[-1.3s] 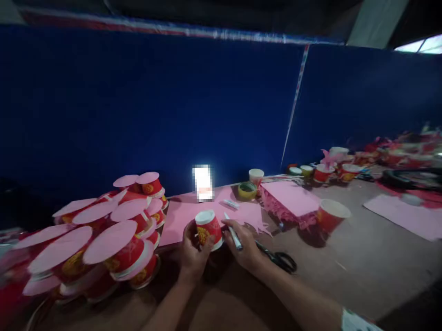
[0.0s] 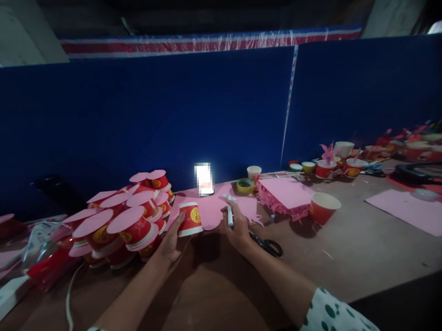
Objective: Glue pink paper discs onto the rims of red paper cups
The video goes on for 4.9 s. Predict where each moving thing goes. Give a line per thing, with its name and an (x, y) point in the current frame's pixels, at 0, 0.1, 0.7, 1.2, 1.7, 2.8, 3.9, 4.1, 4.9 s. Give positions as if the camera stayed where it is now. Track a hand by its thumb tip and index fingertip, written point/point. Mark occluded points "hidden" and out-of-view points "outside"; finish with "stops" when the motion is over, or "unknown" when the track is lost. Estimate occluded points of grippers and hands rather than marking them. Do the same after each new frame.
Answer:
red paper cup: (190, 219) (190, 228) (186, 250) (185, 239) stops
white pen-shaped craft knife: (230, 214) (230, 217) (217, 230) (231, 250) (249, 257) (282, 225) (286, 230) stops
pink paper disc: (211, 217) (211, 217) (206, 226) (215, 248) (214, 258) (214, 258) (207, 246) (206, 242) (196, 227)
left hand: (188, 215)/(193, 213) (188, 223)/(189, 218) (185, 258)/(179, 240) (185, 248)/(180, 230) (185, 262)/(171, 237) (208, 293)/(214, 271) (211, 288)/(213, 263) (207, 284)/(210, 259) (196, 291)/(200, 266)
right hand: (227, 214)/(224, 201) (226, 214)/(223, 204) (220, 239)/(211, 232) (228, 259)/(222, 256) (255, 280)/(238, 246) (282, 233)/(282, 224) (229, 278)/(218, 261) (229, 264)/(218, 249) (229, 197)/(229, 198)

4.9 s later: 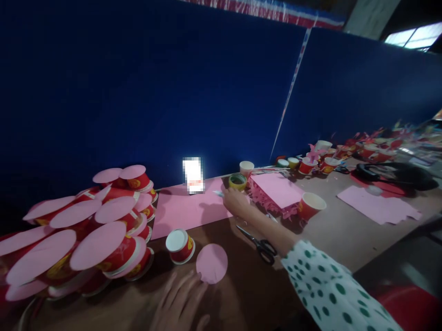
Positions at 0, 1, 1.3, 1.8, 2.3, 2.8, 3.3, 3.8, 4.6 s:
pink paper disc: (212, 263) (212, 263) (212, 263) (212, 263) (212, 263) (199, 261) (195, 261) stops
white and blue glue stick: (220, 193) (265, 310) (255, 287) (264, 284) (250, 271) (226, 253) (223, 260) (226, 260) (224, 254)
small clear glue cap: hidden outside (192, 302) (211, 256) (222, 228) stops
left hand: (201, 312)/(205, 285) outside (231, 274)/(234, 264) (231, 240)/(235, 229) (198, 289)/(207, 276) (201, 283)/(211, 277) (202, 284)/(209, 274) (198, 286)/(208, 269) (197, 286)/(208, 275)
right hand: (227, 200)/(226, 201) (267, 312)/(252, 302) (255, 292)/(244, 290) (268, 292)/(257, 286) (248, 277)/(248, 270) (222, 260)/(220, 255) (218, 266)/(215, 264) (220, 265)/(220, 268) (217, 260)/(218, 261)

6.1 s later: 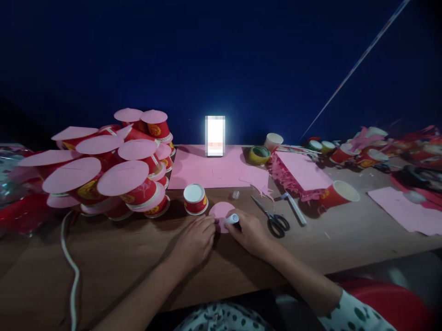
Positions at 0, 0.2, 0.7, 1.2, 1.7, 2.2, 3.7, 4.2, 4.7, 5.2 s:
white and blue glue stick: (232, 220) (235, 221) (231, 222) (235, 224) (233, 218) (231, 222) (270, 188) stops
right hand: (230, 223)/(228, 222) (231, 225)/(231, 225) (230, 227)/(227, 224) (231, 227)/(230, 228) (230, 223)/(229, 221) (229, 225)/(228, 225) (244, 217)/(241, 209) (242, 218)/(239, 212) stops

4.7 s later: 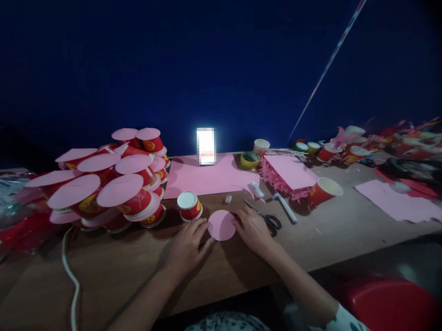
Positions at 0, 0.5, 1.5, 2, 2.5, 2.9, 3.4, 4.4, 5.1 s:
left hand: (212, 239)/(212, 224) (211, 238)/(213, 226) (217, 232)/(218, 224) (221, 234)/(223, 233) (224, 233)/(223, 228) (224, 231)/(223, 229) (228, 232)/(224, 224) (227, 230)/(222, 219) (226, 231)/(221, 217)
right hand: (235, 219)/(232, 214) (234, 222)/(232, 214) (239, 225)/(240, 215) (237, 234)/(235, 224) (235, 229)/(237, 224) (232, 227)/(237, 224) (234, 225)/(238, 223) (233, 227)/(238, 225) (227, 233)/(231, 224)

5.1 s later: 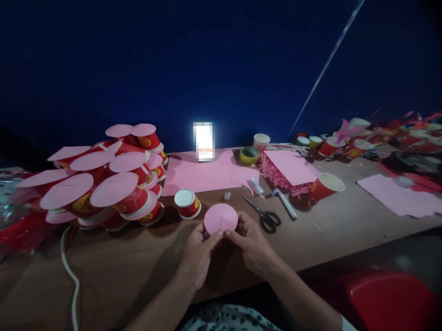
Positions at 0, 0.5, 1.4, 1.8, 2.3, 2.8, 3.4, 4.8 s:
pink paper disc: (221, 220) (218, 224) (207, 232) (208, 231) (208, 229) (203, 229) (207, 231) (207, 246)
left hand: (224, 229)/(219, 215) (222, 229)/(219, 217) (209, 240)/(206, 226) (211, 240)/(208, 226) (211, 236)/(208, 222) (205, 233)/(198, 216) (208, 235)/(202, 218) (207, 243)/(200, 227)
right hand: (224, 231)/(229, 222) (222, 237)/(226, 224) (210, 245)/(214, 229) (211, 248)/(214, 229) (212, 244)/(212, 225) (219, 244)/(219, 231) (229, 227)/(226, 223) (211, 256)/(213, 236)

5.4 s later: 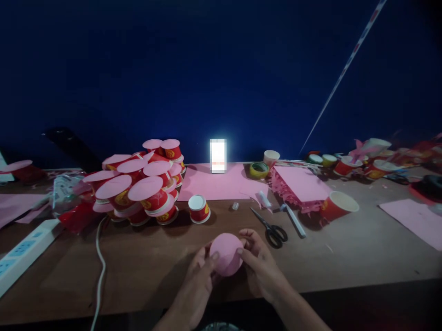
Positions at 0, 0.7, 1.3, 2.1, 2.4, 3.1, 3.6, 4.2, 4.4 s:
pink paper disc: (227, 255) (226, 264) (218, 254) (211, 255) (213, 258) (215, 262) stops
black-handled scissors: (270, 229) (270, 229) (269, 228) (249, 252) (241, 257) (241, 264) stops
left hand: (219, 250)/(219, 239) (229, 254)/(225, 249) (217, 245)/(217, 243) (214, 243)/(212, 240) (216, 246)/(214, 242) (219, 248)/(216, 243) stops
right hand: (239, 248)/(242, 234) (230, 251)/(234, 233) (275, 235)/(272, 229) (248, 266)/(243, 250) (242, 271)/(236, 261) (248, 277)/(237, 273) stops

